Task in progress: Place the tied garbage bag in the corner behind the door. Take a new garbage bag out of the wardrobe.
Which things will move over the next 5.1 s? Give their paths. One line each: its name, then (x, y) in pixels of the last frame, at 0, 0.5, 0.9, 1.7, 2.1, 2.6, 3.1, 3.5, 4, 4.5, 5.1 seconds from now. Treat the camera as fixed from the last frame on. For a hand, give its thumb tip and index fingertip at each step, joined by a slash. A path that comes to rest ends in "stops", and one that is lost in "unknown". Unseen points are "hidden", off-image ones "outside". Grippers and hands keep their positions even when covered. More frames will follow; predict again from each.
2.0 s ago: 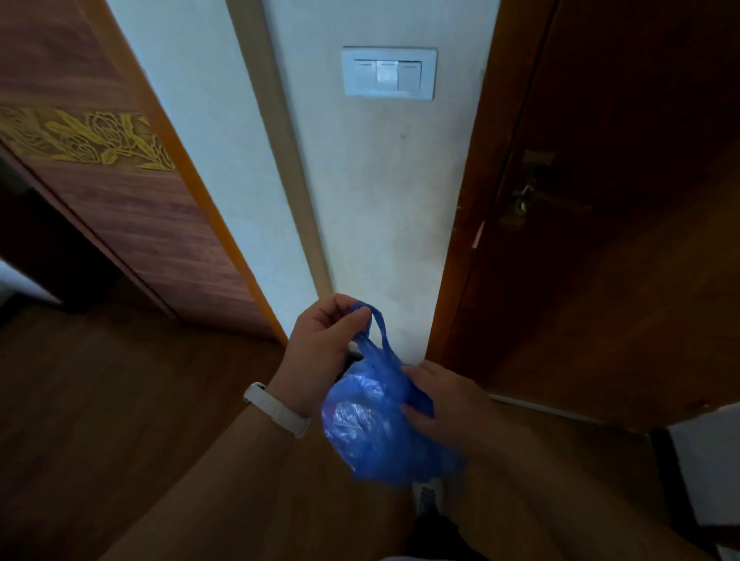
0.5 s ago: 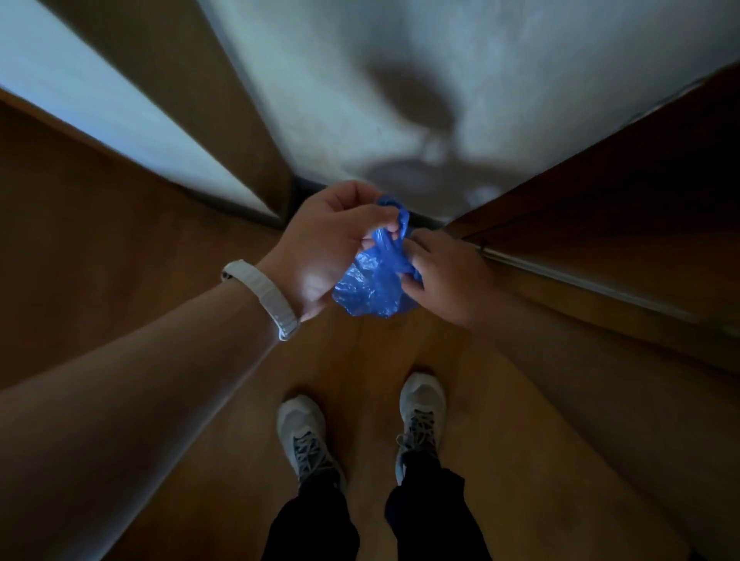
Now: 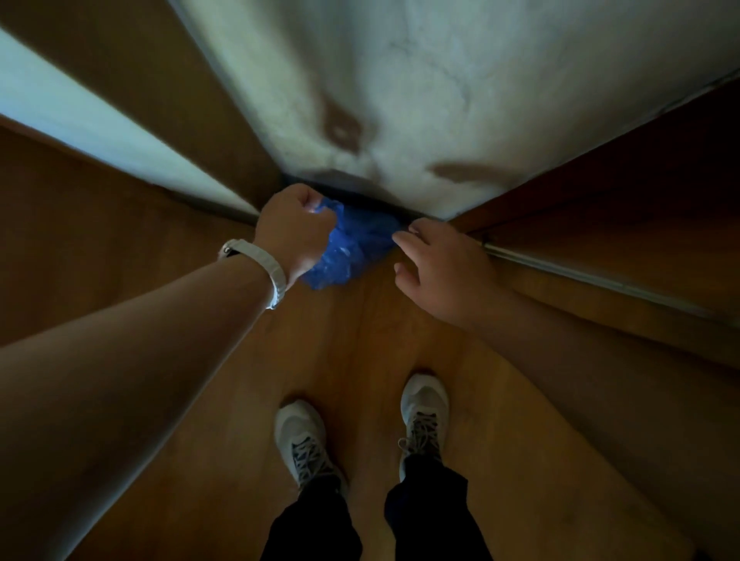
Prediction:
tied blue garbage bag: (347, 245) (329, 266) (329, 266) (329, 266) hidden hidden hidden hidden hidden hidden hidden
left hand: (327, 213)/(325, 213) (275, 223)/(271, 174) unknown
right hand: (398, 264)/(399, 234) (423, 229)/(437, 178) unknown

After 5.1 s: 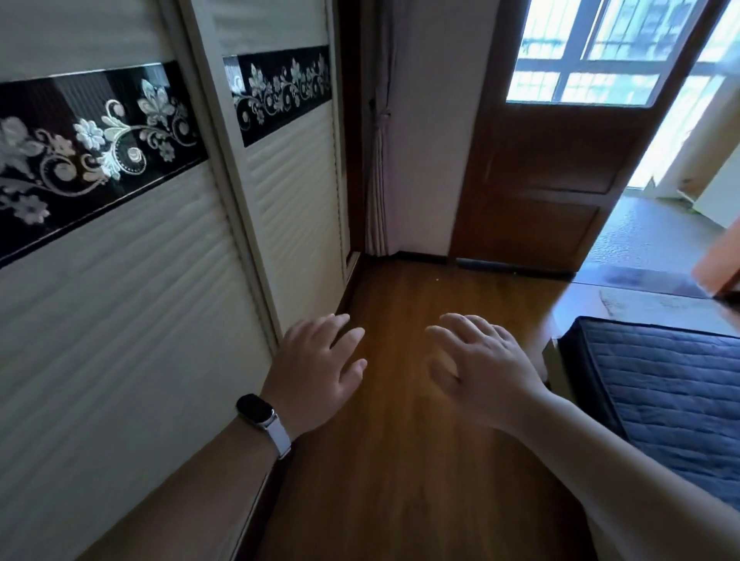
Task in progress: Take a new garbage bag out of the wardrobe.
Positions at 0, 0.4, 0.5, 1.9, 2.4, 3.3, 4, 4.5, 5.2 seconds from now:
white sliding wardrobe door with black floral band: (291, 133) (291, 133) (291, 133) (291, 133) (277, 87) (297, 73) (322, 61) (335, 54) (330, 54)
left hand: (359, 361)/(355, 335) (323, 287)/(320, 270) (319, 275)/(315, 261) (209, 41)/(194, 5) (205, 22)/outside (242, 23)/outside (275, 26)/outside (287, 27)/outside (268, 76)/(256, 62)
right hand: (430, 360)/(431, 340) (375, 276)/(379, 265) (370, 264)/(372, 254) (255, 107)/(247, 88) (213, 90)/(209, 47) (245, 81)/(244, 45) (278, 76)/(275, 47) (288, 74)/(287, 46) (293, 90)/(284, 82)

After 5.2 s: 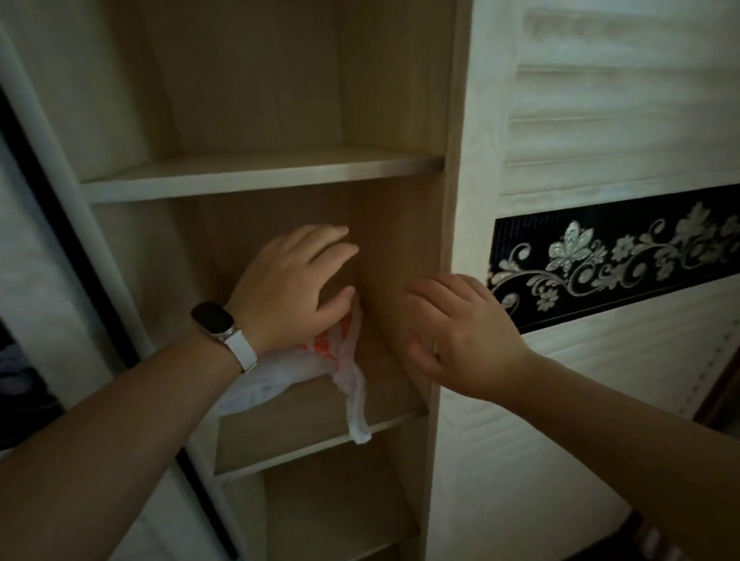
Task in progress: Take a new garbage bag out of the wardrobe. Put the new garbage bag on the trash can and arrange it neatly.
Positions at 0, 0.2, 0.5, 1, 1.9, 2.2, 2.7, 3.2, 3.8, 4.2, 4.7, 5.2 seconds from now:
white plastic bag with red print: (312, 359) (312, 359) (312, 359) (293, 335) (301, 356) (312, 385) (300, 417) (298, 487) outside hidden hidden hidden
left hand: (350, 285)/(351, 246) (309, 343)/(311, 316) (295, 392)/(296, 373) (353, 449)/(339, 397) (281, 428)/(282, 422) (224, 477)/(216, 481) (182, 507)/(175, 509) (215, 518)/(197, 534) outside outside unknown
right hand: (408, 326)/(404, 299) (370, 350)/(378, 334) (354, 379)/(360, 361) (348, 411)/(351, 406) (345, 413)/(339, 380) (341, 421)/(340, 376) (385, 443)/(391, 433) (358, 520)/(368, 551) outside unknown

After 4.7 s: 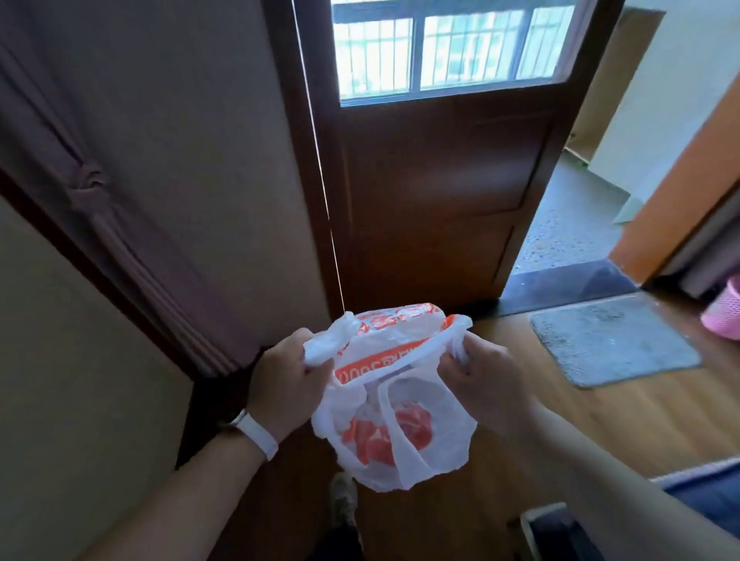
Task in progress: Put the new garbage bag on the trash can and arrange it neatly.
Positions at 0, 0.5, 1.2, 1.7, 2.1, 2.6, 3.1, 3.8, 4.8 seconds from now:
white plastic bag with red print: (393, 396) (437, 279) (584, 229) (737, 204) outside outside outside outside outside
left hand: (325, 350)/(318, 366) (407, 235)/(400, 237) (570, 184)/(554, 187) (721, 159)/(701, 164) outside outside outside outside outside
right hand: (431, 355)/(445, 367) (494, 256)/(504, 267) (639, 226)/(662, 232) outside outside outside outside outside outside

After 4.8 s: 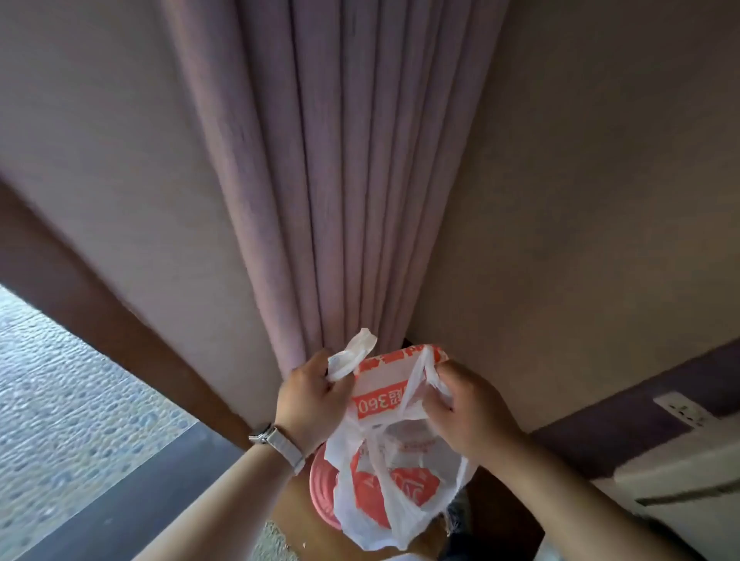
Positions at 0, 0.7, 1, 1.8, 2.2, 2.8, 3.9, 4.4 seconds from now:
white plastic bag with red print: (391, 445) (431, 415) (403, 463) (365, 497) (367, 495) (373, 496) (348, 493) (366, 496)
left hand: (344, 371)/(330, 385) (363, 414)/(366, 431) (332, 477)/(339, 496) (327, 496)/(326, 507) (327, 485)/(329, 495) (343, 495)/(328, 505) (329, 489)/(308, 493) (354, 511)/(350, 504)
right hand: (421, 391)/(429, 400) (424, 377)/(411, 372) (404, 417)/(391, 414) (366, 464)/(368, 464) (362, 463)/(362, 462) (371, 466)/(364, 444) (340, 468)/(333, 462) (382, 500)/(367, 462)

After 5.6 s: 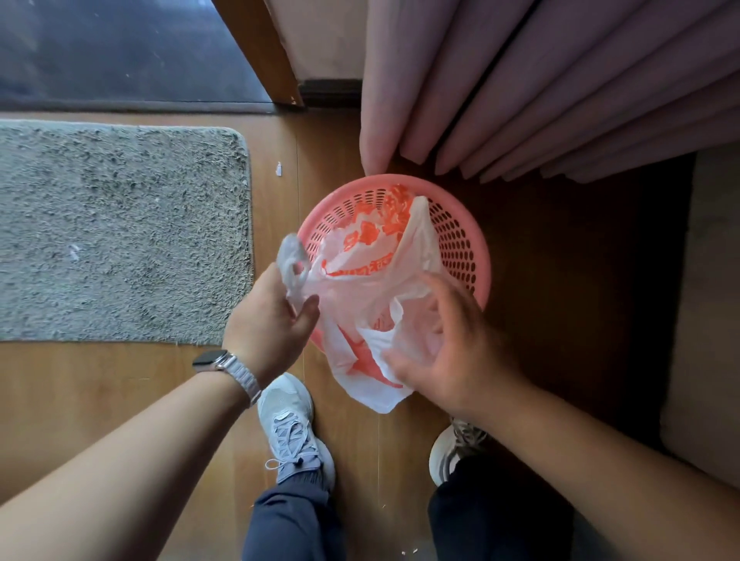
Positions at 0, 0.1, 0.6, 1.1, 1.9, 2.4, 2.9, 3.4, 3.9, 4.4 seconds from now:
white plastic bag with red print: (372, 295) (368, 297) (406, 300) (407, 322) (383, 310) (387, 302) (400, 318) (386, 283) (386, 283) (360, 341)
pink plastic trash can: (445, 249) (445, 249) (445, 249) (445, 249) (445, 249) (445, 249) (445, 249) (445, 249) (385, 302) (360, 357)
left hand: (316, 294)/(297, 274) (302, 309)/(288, 291) (285, 324)/(279, 338) (362, 387)/(348, 348) (330, 375)/(326, 370) (299, 383)/(320, 357) (351, 338)/(355, 314) (331, 266)/(325, 211) (310, 263)/(338, 198) (285, 306)/(306, 245)
right hand: (384, 354)/(419, 273) (377, 367)/(388, 295) (504, 338)/(510, 345) (455, 388)/(454, 367) (437, 381)/(450, 383) (454, 380)/(444, 348) (392, 375)/(387, 331) (436, 282)/(442, 226) (441, 240)/(456, 183) (425, 274)/(441, 272)

